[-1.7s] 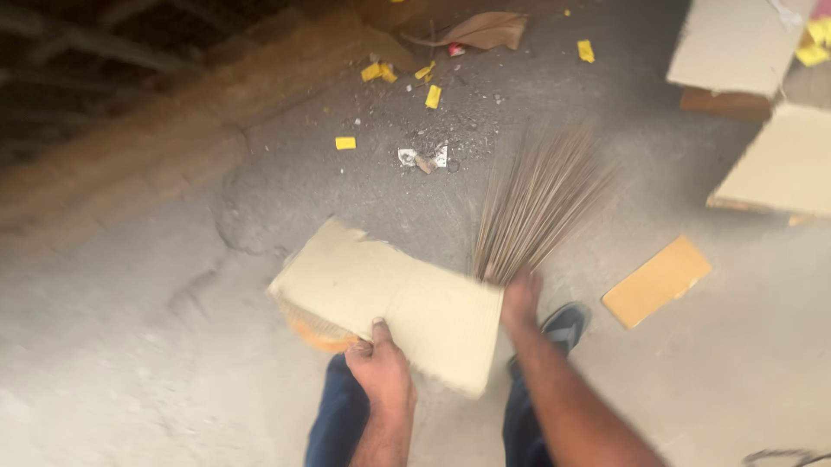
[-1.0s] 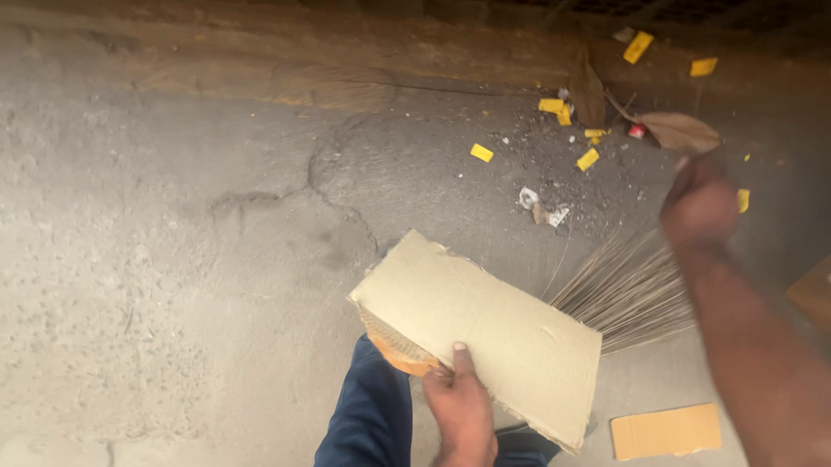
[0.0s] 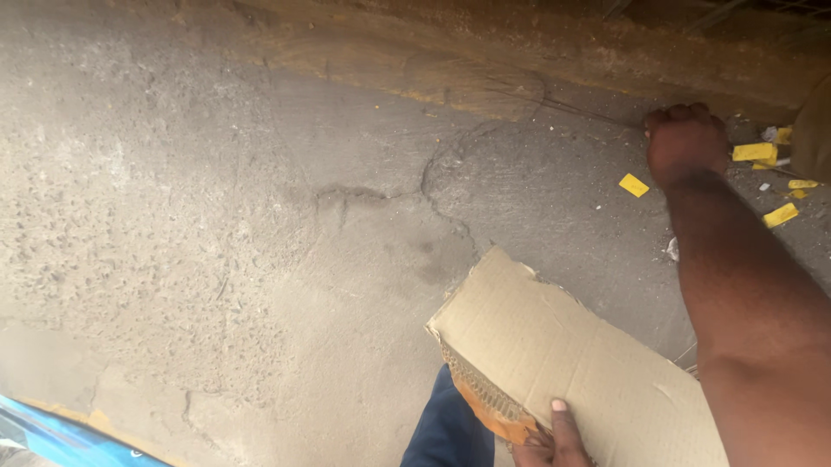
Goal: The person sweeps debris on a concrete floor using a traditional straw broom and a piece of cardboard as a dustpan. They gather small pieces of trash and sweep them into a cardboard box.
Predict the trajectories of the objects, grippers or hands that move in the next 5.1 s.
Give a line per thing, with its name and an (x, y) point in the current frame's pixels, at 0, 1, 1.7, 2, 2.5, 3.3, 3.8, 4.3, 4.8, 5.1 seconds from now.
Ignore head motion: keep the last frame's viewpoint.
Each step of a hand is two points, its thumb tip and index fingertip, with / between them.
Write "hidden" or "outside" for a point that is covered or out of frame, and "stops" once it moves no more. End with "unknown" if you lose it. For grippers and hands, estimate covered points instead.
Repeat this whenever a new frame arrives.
torn beige cardboard sheet: (565, 370) (527, 377) (724, 429) outside outside outside outside outside (753, 463) (670, 389)
few loose broom straws: (597, 114) (682, 342) (794, 429) (792, 418) (826, 443) outside outside outside outside hidden
left hand: (541, 389)/(529, 377) (523, 407)/(523, 396) (708, 455)/(686, 429) outside outside outside outside outside (749, 457)/(719, 438) (654, 399)/(640, 387)
right hand: (659, 133)/(658, 124) outside/(815, 342) outside outside outside outside outside outside outside outside

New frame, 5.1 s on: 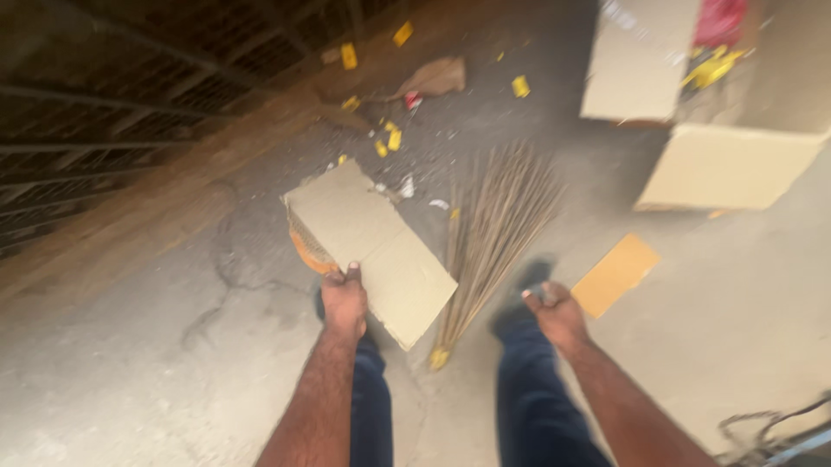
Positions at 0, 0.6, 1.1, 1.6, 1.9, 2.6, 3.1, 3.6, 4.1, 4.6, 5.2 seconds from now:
straw broom: (487, 253) (498, 235) (496, 251) (520, 220) (472, 242) (460, 211) (463, 191) (504, 208) (526, 196) (510, 180) (491, 127)
torn beige cardboard sheet: (370, 249) (328, 244) (319, 256) (305, 257) (300, 259) (294, 262) (293, 261) (289, 262) (280, 242) (299, 221) (297, 217)
broad tan dry leaf: (435, 78) (435, 78) (435, 78) (435, 78) (351, 132) hidden hidden (376, 158) stops
narrow dark dry leaf: (345, 119) (345, 119) (345, 119) (345, 119) (286, 150) (287, 182) stops
small red wrapper: (413, 100) (413, 100) (413, 100) (413, 100) (361, 167) (402, 312) stops
left hand: (354, 265)/(355, 262) (317, 267)/(310, 264) (309, 276)/(306, 278) (295, 275)/(298, 278) (291, 277)/(292, 277) (285, 280)/(288, 277) (281, 279)/(284, 277) (279, 278)/(284, 274) (275, 264)/(274, 255) (282, 235)/(279, 230) (284, 230)/(285, 227)
right hand: (525, 290)/(548, 281) (458, 301)/(500, 296) (481, 301)/(517, 275) (512, 272)/(556, 217) (498, 286)/(516, 222) (475, 252)/(491, 181) (475, 234)/(486, 164) (503, 246)/(537, 191) (518, 237)/(568, 193) (535, 236)/(552, 178) (543, 196)/(534, 144)

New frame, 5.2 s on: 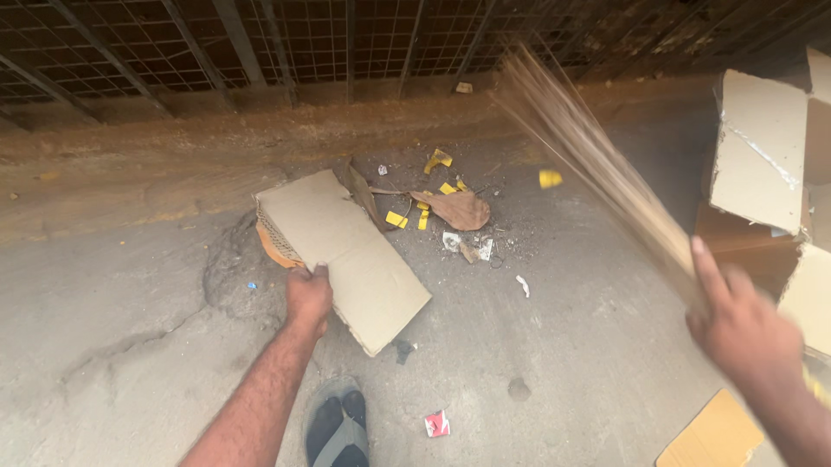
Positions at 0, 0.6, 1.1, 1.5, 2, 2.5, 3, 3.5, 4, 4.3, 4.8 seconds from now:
straw broom: (636, 214) (624, 196) (667, 284) (558, 306) (517, 314) (506, 306) (549, 311) (481, 328) (466, 325) (531, 313) (492, 332)
torn beige cardboard sheet: (343, 254) (345, 254) (348, 247) (366, 248) (385, 248) (381, 253) (362, 255) (373, 258) (365, 258) (373, 260) (374, 259)
broad tan dry leaf: (460, 209) (460, 209) (460, 209) (460, 209) (470, 236) (412, 262) (399, 264) (413, 266) (382, 289) (383, 298) (383, 298)
narrow dark dry leaf: (361, 192) (361, 192) (361, 192) (361, 192) (425, 187) (385, 198) (362, 213) stops
white paper scrap: (467, 245) (467, 245) (467, 245) (467, 245) (467, 245) (467, 245) (467, 245) (467, 245) (467, 245) (467, 245) (430, 267)
left hand: (323, 264)/(321, 262) (322, 261)/(320, 258) (327, 253)/(324, 251) (341, 253)/(338, 253) (360, 254)/(355, 253) (360, 254)/(356, 252) (335, 262)/(328, 257) (348, 267)/(339, 260) stops
right hand: (690, 317)/(696, 247) (700, 268)/(675, 212) (667, 357)/(716, 293) (564, 372)/(588, 314) (530, 395)/(545, 329) (553, 404)/(560, 341) (564, 399)/(590, 338) (519, 431)/(523, 357) (527, 437)/(524, 368) (567, 401)/(584, 337) (532, 421)/(536, 351)

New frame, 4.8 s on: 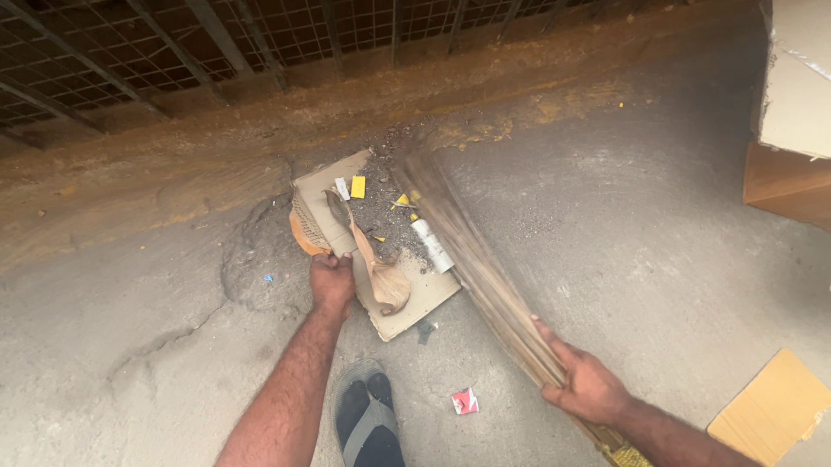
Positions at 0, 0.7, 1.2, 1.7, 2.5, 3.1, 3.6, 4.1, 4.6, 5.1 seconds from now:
straw broom: (500, 305) (549, 287) (565, 269) stops
torn beige cardboard sheet: (374, 244) (374, 242) (372, 233) (376, 235) (376, 249) (378, 249) (380, 238) (407, 195) (686, 64) outside
open cardboard box: (795, 136) (795, 136) (795, 136) outside (819, 126) (814, 157) (769, 181) (761, 163) stops
broad tan dry leaf: (388, 283) (388, 283) (388, 283) (388, 283) (384, 298) (384, 299) (386, 290) (406, 259) (639, 135) outside
narrow dark dry leaf: (338, 208) (338, 208) (338, 208) (338, 208) (344, 211) (343, 212) (344, 202) (371, 148) outside hidden
white paper scrap: (432, 245) (412, 263) (412, 263) (412, 263) (415, 278) (417, 279) (417, 266) (445, 233) (700, 128) (767, 160)
left hand: (348, 254)/(340, 251) (352, 252)/(352, 248) (353, 249)/(353, 241) (357, 252)/(358, 249) (356, 261)/(357, 251) (358, 261)/(360, 254) (357, 256)/(357, 249) (378, 213)/(377, 206) (644, 60)/(636, 60) outside
right hand: (546, 390)/(546, 319) (573, 356)/(600, 284) (617, 294)/(670, 257) (782, 132)/outside (752, 178)/outside (821, 179)/outside (715, 306)/(697, 242) (706, 338)/(703, 266) (806, 298)/(814, 237) outside

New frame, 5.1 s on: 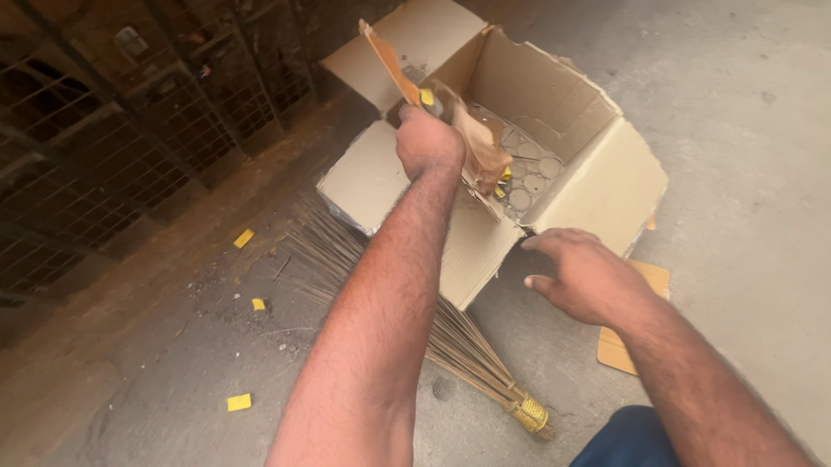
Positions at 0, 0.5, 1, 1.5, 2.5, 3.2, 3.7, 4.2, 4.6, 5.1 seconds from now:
straw broom: (448, 337) (448, 337) (448, 337) (448, 337) (427, 319) (446, 286) (432, 286) (417, 284) (390, 250) (448, 276)
torn beige cardboard sheet: (415, 101) (428, 120) (414, 152) (154, 325) (226, 419) (226, 432) (218, 447) (209, 458) (214, 457) (214, 463)
open cardboard box: (506, 156) (506, 156) (502, 160) (495, 180) (453, 176) stops
broad tan dry leaf: (483, 153) (556, 160) (510, 169) (510, 169) (510, 169) (510, 169) hidden hidden hidden hidden
white paper scrap: (442, 208) (501, 198) (501, 198) hidden hidden hidden hidden hidden hidden hidden
left hand: (439, 124)/(418, 118) (421, 118)/(402, 111) (397, 138)/(383, 133) (151, 348)/(150, 349) (205, 446)/(207, 437) (210, 459)/(217, 454) outside outside outside outside
right hand: (532, 285)/(531, 243) (523, 286)/(527, 242) (499, 297)/(505, 246) (436, 314)/(459, 226) (469, 399)/(485, 320) (484, 350)/(460, 286) (482, 356)/(446, 294) (451, 342)/(405, 290) (428, 312)/(372, 266) (498, 344)/(450, 282)

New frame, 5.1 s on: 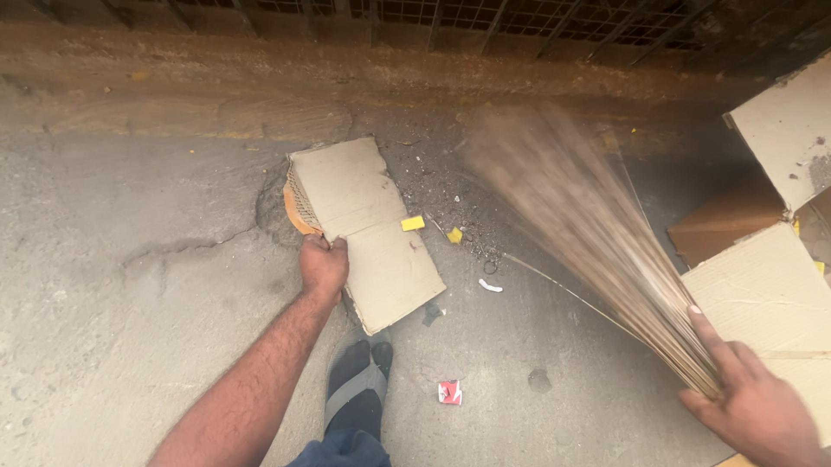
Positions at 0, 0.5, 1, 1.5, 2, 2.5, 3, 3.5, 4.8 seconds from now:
straw broom: (630, 285) (592, 309) (569, 324) (565, 332) (496, 331) (560, 316) (518, 336) (511, 319) (583, 312)
torn beige cardboard sheet: (364, 230) (365, 224) (380, 224) (388, 223) (376, 224) (371, 234) (364, 237) (368, 239) (363, 244)
left hand: (342, 238)/(334, 238) (343, 235)/(332, 236) (363, 235)/(351, 239) (370, 227)/(342, 222) (364, 228)/(340, 219) (353, 233)/(327, 225) (345, 239)/(323, 234) (352, 246)/(328, 250) (346, 249)/(326, 252)
right hand: (677, 391)/(694, 310) (613, 413)/(642, 345) (584, 438)/(615, 378) (575, 436)/(603, 376) (536, 448)/(552, 374) (588, 428)/(615, 358) (580, 447)/(576, 365) (582, 431)/(569, 377) (644, 430)/(644, 368)

